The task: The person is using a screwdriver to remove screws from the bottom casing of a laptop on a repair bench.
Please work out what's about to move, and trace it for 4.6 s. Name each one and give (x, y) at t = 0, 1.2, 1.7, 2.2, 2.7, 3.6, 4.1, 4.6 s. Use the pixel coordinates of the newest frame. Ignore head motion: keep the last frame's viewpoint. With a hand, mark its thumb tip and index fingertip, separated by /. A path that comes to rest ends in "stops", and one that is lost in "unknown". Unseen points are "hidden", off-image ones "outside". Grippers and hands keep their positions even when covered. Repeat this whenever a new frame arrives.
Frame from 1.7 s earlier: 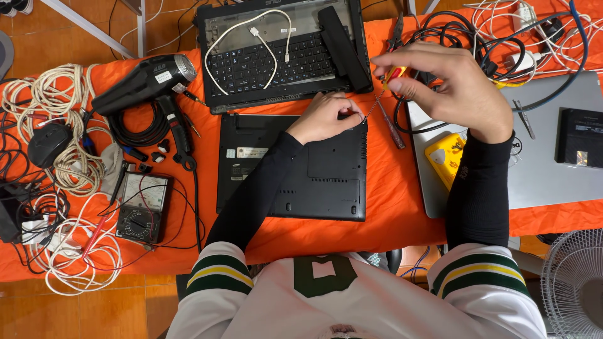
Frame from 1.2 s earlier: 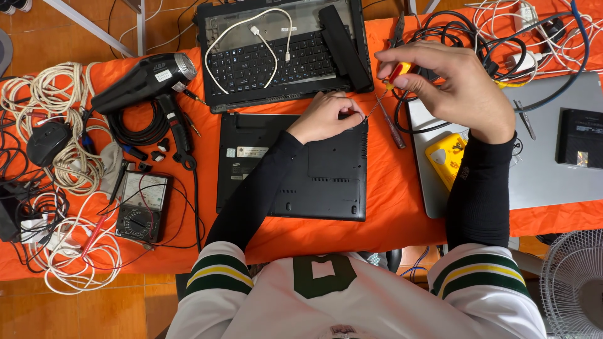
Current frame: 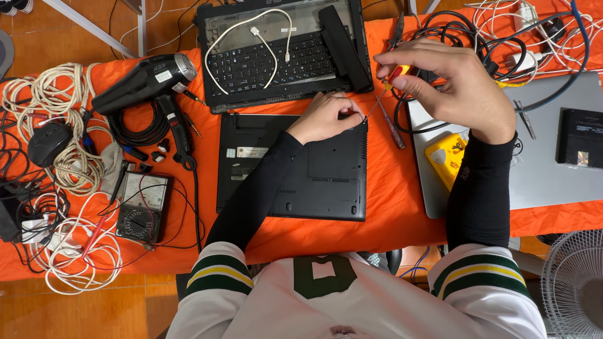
right hand: (391, 84)/(381, 59) (391, 85)/(383, 64) (390, 91)/(380, 72) (386, 97)/(378, 77) (392, 86)/(382, 64) (388, 91)/(378, 73) stops

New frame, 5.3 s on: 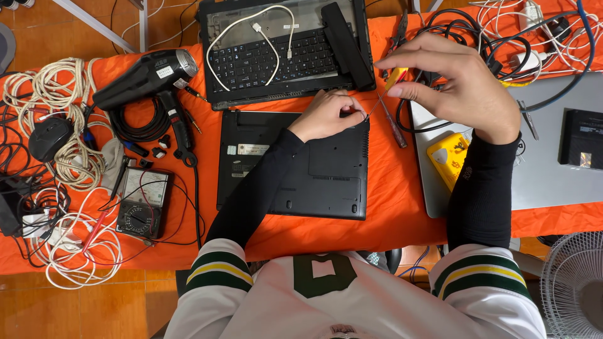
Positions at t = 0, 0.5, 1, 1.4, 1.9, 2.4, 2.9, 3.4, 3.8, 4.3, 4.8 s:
yellow and red handled screwdriver: (390, 85) (391, 82) (393, 83) (392, 87) (389, 86) (391, 84) (394, 83) (388, 83) (381, 91) stops
left hand: (362, 117)/(362, 113) (362, 117)/(361, 114) (362, 117)/(362, 114) (363, 117)/(361, 114) (362, 117)/(361, 114) (363, 117)/(362, 114) (364, 117)/(362, 114) (333, 61)/(340, 61) (368, 257)/(371, 302) (344, 338)/(376, 337) (378, 273)/(385, 322)
right hand: (390, 96)/(383, 66) (398, 81)/(391, 65) (397, 86)/(386, 65) (392, 97)/(384, 72) (390, 95)/(383, 73) (395, 88)/(385, 65) (402, 81)/(387, 62) (399, 82)/(383, 63) (387, 97)/(379, 70) (389, 93)/(377, 76) (384, 101)/(376, 75)

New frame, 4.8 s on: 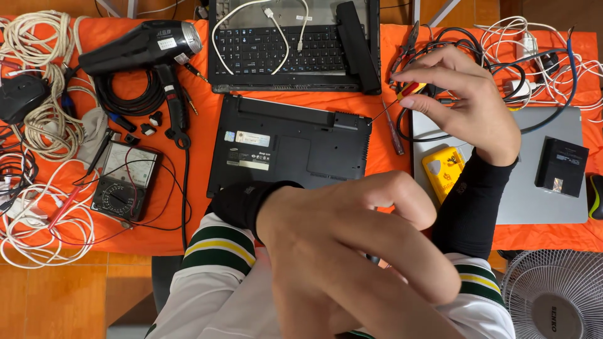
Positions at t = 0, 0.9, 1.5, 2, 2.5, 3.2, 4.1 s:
yellow and red handled screwdriver: (400, 96) (401, 83) (406, 82) stops
left hand: (413, 268)/(431, 315) (362, 77)/(348, 70) (362, 116)/(358, 97) (362, 124)/(359, 108) stops
right hand: (402, 104)/(398, 77) (404, 84)/(399, 60) (409, 85)/(406, 63) (406, 86)/(401, 62) (405, 89)/(401, 58) (405, 87)/(400, 65) (412, 82)/(404, 57)

